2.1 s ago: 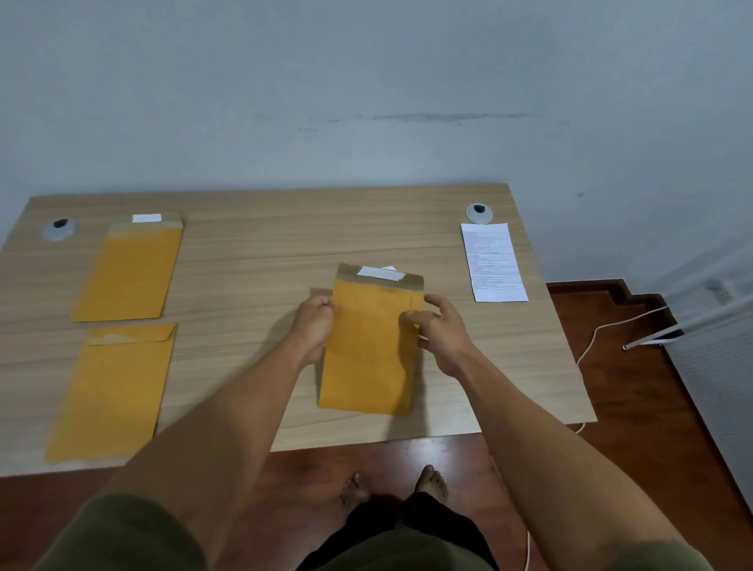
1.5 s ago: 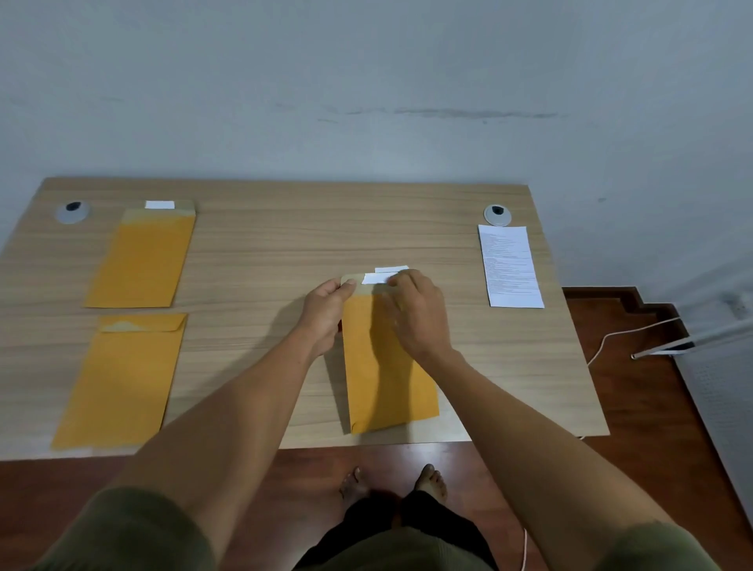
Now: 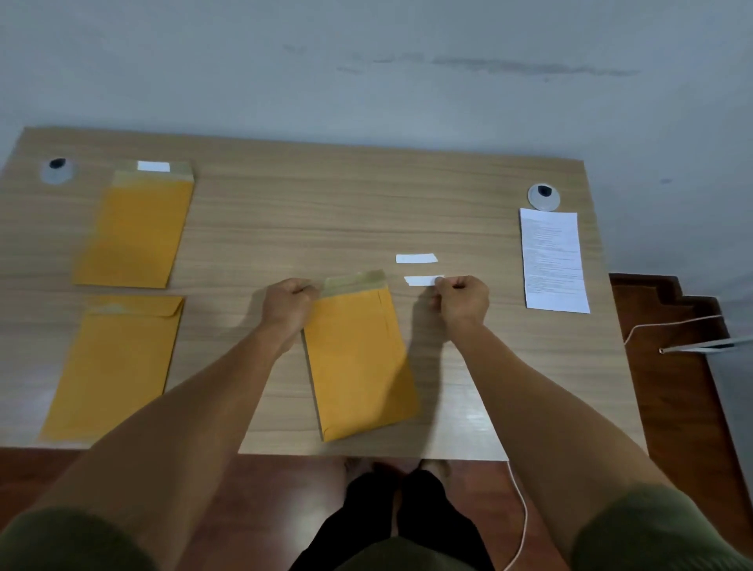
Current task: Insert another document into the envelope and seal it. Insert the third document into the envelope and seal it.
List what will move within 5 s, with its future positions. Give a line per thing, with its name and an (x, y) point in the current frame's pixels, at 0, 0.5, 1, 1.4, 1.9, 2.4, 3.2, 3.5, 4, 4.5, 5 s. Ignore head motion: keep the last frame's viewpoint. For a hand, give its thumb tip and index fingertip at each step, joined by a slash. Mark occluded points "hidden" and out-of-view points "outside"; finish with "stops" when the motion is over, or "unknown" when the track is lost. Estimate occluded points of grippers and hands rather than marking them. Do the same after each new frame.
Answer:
yellow envelope: (359, 357) (362, 362) (362, 369) (362, 370) (362, 370) (357, 368) (224, 354) (145, 362) (131, 371) stops
left hand: (315, 288)/(319, 287) (342, 327)/(309, 274) (339, 330)/(329, 305) (334, 331)/(335, 309) (340, 332)/(331, 314) (306, 383)/(309, 379) (161, 358)/(168, 345) (84, 362)/(93, 347) (81, 372)/(87, 357) (87, 370)/(87, 353) (88, 372)/(86, 355)
right hand: (439, 279)/(440, 289) (437, 272)/(451, 273) (377, 317)/(362, 295) (367, 326)/(351, 302) (375, 336)/(367, 309) (406, 356)/(409, 344) (272, 358)/(281, 342) (199, 366)/(204, 352) (180, 381)/(186, 362) (181, 382)/(182, 362) (180, 382)/(187, 356)

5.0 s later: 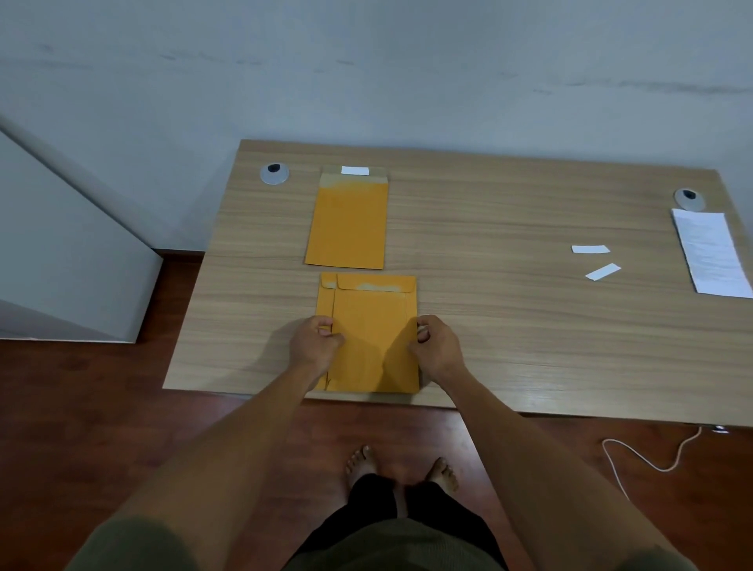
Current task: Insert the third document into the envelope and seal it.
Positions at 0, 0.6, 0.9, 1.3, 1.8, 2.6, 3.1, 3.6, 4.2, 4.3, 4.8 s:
yellow envelope: (348, 219) (348, 219) (348, 219) (353, 221) (371, 224) (497, 283) (586, 295) (562, 298) (536, 320) (537, 321) (539, 315)
white paper strip: (355, 171) (355, 171) (355, 171) (355, 171) (374, 165) (537, 208) (630, 241) (623, 292) (594, 318) stops
left hand: (345, 334)/(334, 321) (337, 300)/(328, 297) (327, 249)/(316, 245) (324, 221)/(310, 220) (339, 223)/(342, 221) (478, 277)/(471, 273) (540, 293)/(524, 293) (512, 295)/(499, 289) (478, 312)/(466, 301) (479, 311)/(463, 301) (547, 286)/(529, 275)
right hand: (418, 345)/(416, 325) (410, 299)/(417, 287) (386, 250)/(398, 238) (385, 231)/(391, 226) (407, 223)/(416, 233) (571, 214)/(575, 198) (662, 254)/(665, 270) (643, 312)/(640, 307) (605, 335)/(597, 322) (602, 333)/(599, 319) (652, 314)/(652, 306)

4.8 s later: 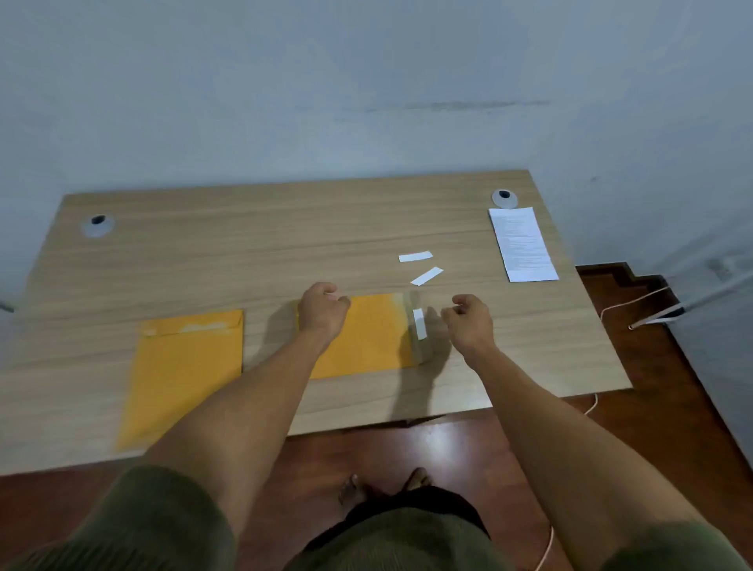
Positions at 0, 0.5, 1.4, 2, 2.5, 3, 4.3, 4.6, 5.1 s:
printed white document: (522, 244) (522, 244) (512, 248) (512, 249) (511, 231) (500, 220) (429, 292) (450, 278) (461, 310)
left hand: (348, 299)/(336, 290) (453, 266)/(440, 255) (516, 267)/(505, 251) (515, 264)/(506, 255) (517, 226)/(515, 223) (505, 223)/(505, 223) (409, 286)/(400, 274) (398, 319)/(361, 302) (425, 331)/(372, 306)
right hand: (448, 310)/(454, 302) (519, 284)/(523, 275) (562, 270)/(559, 271) (540, 243)/(539, 242) (546, 225)/(545, 223) (542, 219)/(531, 224) (488, 267)/(491, 279) (517, 267)/(509, 276) (516, 287)/(515, 298)

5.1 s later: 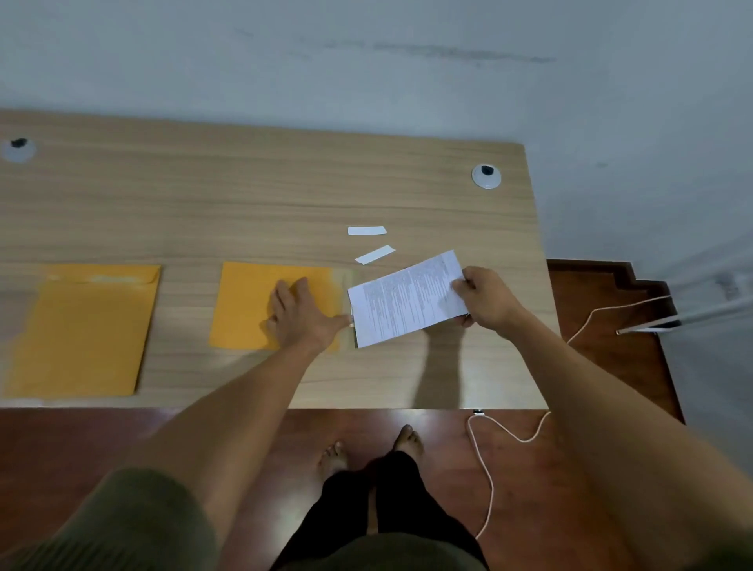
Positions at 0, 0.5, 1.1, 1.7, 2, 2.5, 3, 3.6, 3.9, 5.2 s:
yellow envelope: (277, 306) (277, 305) (320, 297) (342, 296) (346, 298) (364, 323) (363, 332) (350, 349) (352, 352) (315, 351)
printed white document: (407, 298) (393, 286) (400, 288) (402, 320) hidden hidden hidden hidden hidden hidden
white paper strip: (349, 306) (349, 306) (349, 306) (349, 306) (349, 306) (349, 306) (349, 306) (349, 306) (350, 268) (382, 273)
left hand: (354, 318)/(301, 282) (338, 312)/(328, 319) (371, 297)/(364, 305) (391, 296)/(380, 308) (393, 298)/(368, 316) (380, 273)/(385, 277) (336, 284)/(343, 289) (325, 273)/(328, 274) (329, 270)/(328, 267) (276, 276)/(279, 277)
right hand: (460, 283)/(458, 295) (444, 274)/(443, 287) (433, 288)/(437, 299) (408, 309)/(411, 314) (399, 309)/(398, 319) (417, 337)/(413, 337) (420, 305)/(444, 282) (386, 276)/(397, 264) (335, 270)/(349, 272) (384, 268)/(401, 273)

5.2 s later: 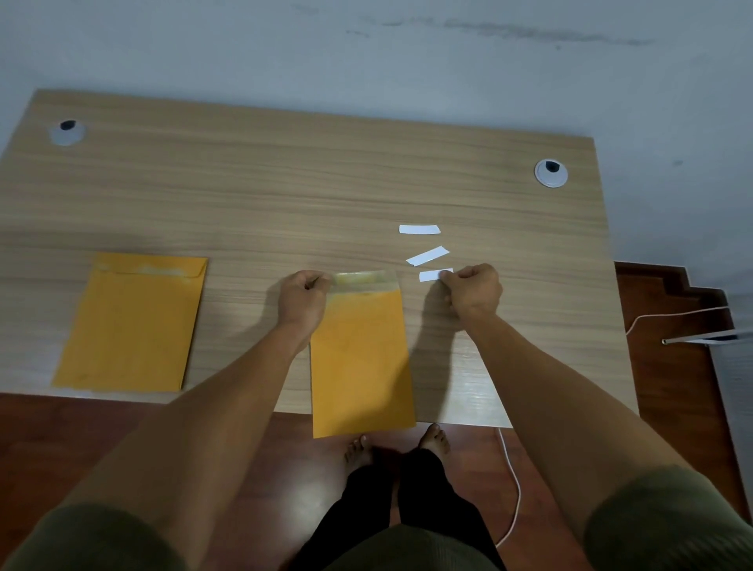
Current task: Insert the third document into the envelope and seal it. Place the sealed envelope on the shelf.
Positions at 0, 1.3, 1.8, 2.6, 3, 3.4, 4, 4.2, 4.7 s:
yellow envelope: (360, 354) (360, 366) (360, 366) (357, 379) (301, 360) (189, 333) (172, 322) (163, 323) (144, 316)
left hand: (326, 276)/(328, 277) (345, 332)/(342, 301) (344, 335)/(335, 300) (309, 395)/(312, 381) (249, 374)/(250, 360) (132, 336)/(135, 318) (89, 315)/(92, 302) (77, 309)/(70, 299) (111, 307)/(108, 295)
right hand: (440, 272)/(457, 278) (374, 327)/(357, 298) (392, 331)/(378, 304) (407, 381)/(401, 370) (354, 362)/(353, 358) (243, 334)/(238, 328) (202, 324)/(227, 310) (194, 318)/(223, 308) (170, 320)/(202, 302)

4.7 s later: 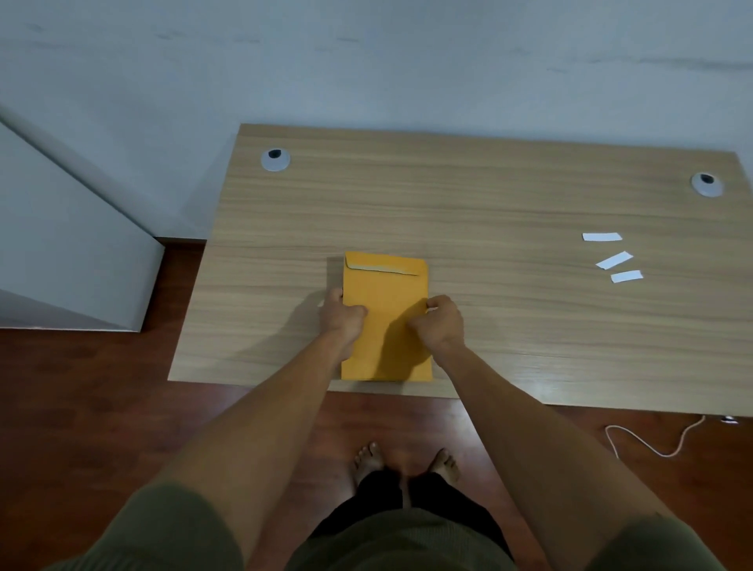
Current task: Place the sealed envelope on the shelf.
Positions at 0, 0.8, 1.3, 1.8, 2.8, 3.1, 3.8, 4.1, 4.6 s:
yellow envelope: (387, 317) (411, 249) (425, 242) (636, 260) outside outside outside outside outside
left hand: (364, 308)/(358, 297) (381, 252)/(370, 249) (390, 245)/(388, 253) (582, 246)/(593, 251) outside outside outside outside outside
right hand: (411, 319)/(428, 304) (445, 253)/(448, 245) (470, 254)/(462, 264) (696, 294)/(668, 298) outside outside outside outside outside

